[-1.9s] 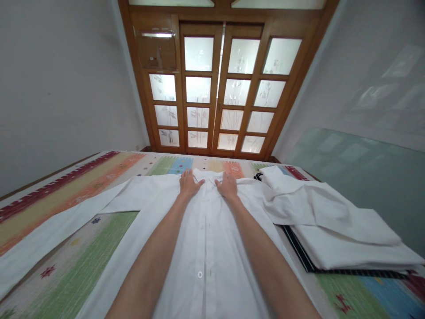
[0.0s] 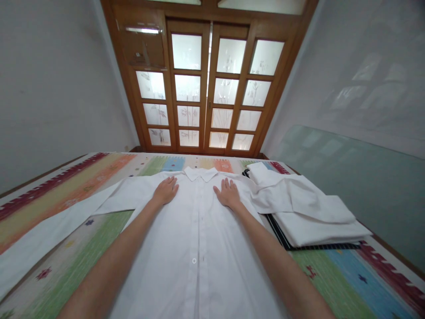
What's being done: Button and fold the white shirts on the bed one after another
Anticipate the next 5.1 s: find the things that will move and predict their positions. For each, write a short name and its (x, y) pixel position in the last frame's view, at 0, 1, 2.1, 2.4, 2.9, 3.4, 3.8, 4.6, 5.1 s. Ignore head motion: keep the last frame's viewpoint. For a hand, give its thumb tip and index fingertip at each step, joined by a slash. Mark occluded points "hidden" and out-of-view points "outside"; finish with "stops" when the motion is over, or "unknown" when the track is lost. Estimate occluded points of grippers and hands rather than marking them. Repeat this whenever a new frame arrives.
white long-sleeved button-up shirt: (201, 230) (200, 242) (200, 235) (201, 234) (201, 237) (201, 232) (200, 231) (199, 241) (200, 240)
left hand: (177, 186)/(177, 181) (182, 199)/(170, 188) (176, 191)/(174, 184) (176, 192)/(175, 184) (181, 196)/(177, 185) (183, 192)/(177, 182) (188, 186)/(183, 179) (192, 203)/(197, 195) (196, 202)/(196, 198)
right hand: (215, 187)/(223, 181) (212, 209)/(220, 195) (214, 198)/(226, 188) (216, 192)/(229, 184) (214, 194)/(228, 184) (213, 192)/(215, 183) (208, 189)/(213, 182) (197, 200)/(199, 197) (204, 195)/(202, 197)

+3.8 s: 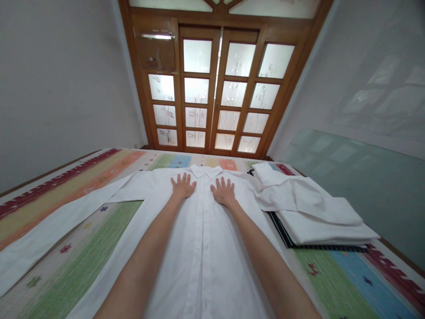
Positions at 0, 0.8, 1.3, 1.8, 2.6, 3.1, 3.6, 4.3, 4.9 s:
white long-sleeved button-up shirt: (204, 226) (202, 235) (203, 233) stops
left hand: (194, 182)/(189, 176) (197, 197)/(202, 191) (201, 197)/(201, 193) (201, 194)/(202, 195) stops
right hand: (212, 185)/(217, 180) (202, 195)/(204, 193) (208, 191)/(207, 193) (209, 190)/(206, 192) (207, 191)/(204, 194) (208, 191)/(205, 195) (207, 194)/(204, 192) (209, 196)/(203, 194) (205, 193)/(204, 195)

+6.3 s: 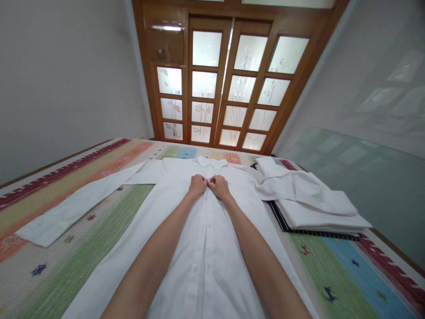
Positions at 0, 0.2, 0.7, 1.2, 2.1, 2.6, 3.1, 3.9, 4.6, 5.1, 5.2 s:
white long-sleeved button-up shirt: (208, 215) (207, 216) (206, 219) (208, 220) (206, 221) (206, 236) (206, 242) (208, 244) (208, 237) (209, 233) (210, 233)
left hand: (205, 181)/(207, 185) (201, 181)/(204, 183) (175, 209)/(179, 204) (168, 217)/(172, 209) (167, 220)/(169, 210) outside outside outside (200, 255)/(195, 258) (209, 250)/(200, 249) (209, 248)/(201, 252)
right hand: (209, 182)/(210, 183) (208, 181)/(210, 181) (207, 181)/(206, 181) (212, 183)/(211, 183) (211, 209)/(210, 198) outside outside outside outside (213, 277)/(215, 282) (214, 274)/(216, 283)

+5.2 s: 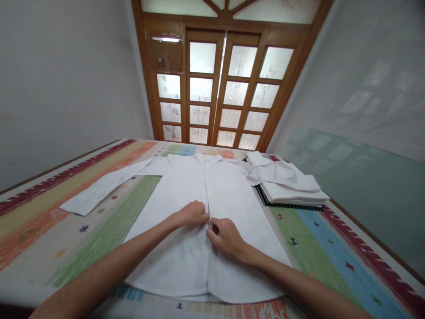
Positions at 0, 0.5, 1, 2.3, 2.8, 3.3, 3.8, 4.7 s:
left hand: (207, 215)/(201, 220) (204, 207)/(203, 204) unknown
right hand: (211, 230)/(212, 236) (201, 244)/(208, 245) (209, 243)/(210, 248) (192, 298)/(204, 299) (235, 218)/(232, 212) (250, 226)/(255, 207) (255, 287)/(237, 251) (205, 185)/(208, 186)

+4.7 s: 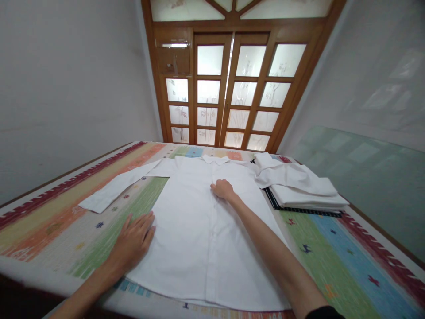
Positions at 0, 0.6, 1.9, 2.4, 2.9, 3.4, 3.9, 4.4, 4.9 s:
left hand: (153, 229)/(157, 220) (210, 187)/(213, 189) (213, 186)/(214, 187) (213, 188)/(212, 183) (215, 187)/(212, 185) (215, 186)/(214, 189) (212, 186)/(212, 190) (210, 186)/(210, 184) (210, 208)/(215, 205)
right hand: (211, 186)/(215, 187) (218, 186)/(216, 191) (216, 187)/(215, 187) (216, 188)/(215, 187) (216, 189)/(216, 189) (216, 188)/(215, 188) (215, 187)/(218, 191) (217, 188)/(213, 188) (211, 207)/(216, 205)

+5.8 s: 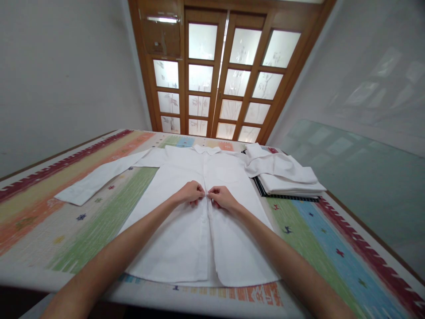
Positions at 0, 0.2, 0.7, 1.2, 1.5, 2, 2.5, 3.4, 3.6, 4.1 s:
left hand: (203, 197)/(203, 199) (206, 196)/(205, 196) (205, 195)/(203, 195) (204, 197)/(203, 199) (202, 196)/(202, 199) (202, 196)/(202, 197) (200, 206)/(203, 204) (201, 222)/(203, 224) stops
right hand: (208, 196)/(208, 198) (208, 195)/(207, 199) (205, 198)/(205, 199) (208, 198)/(206, 199) (206, 197)/(206, 200) (207, 197)/(207, 201) (204, 205)/(208, 210) (207, 224)/(207, 226) stops

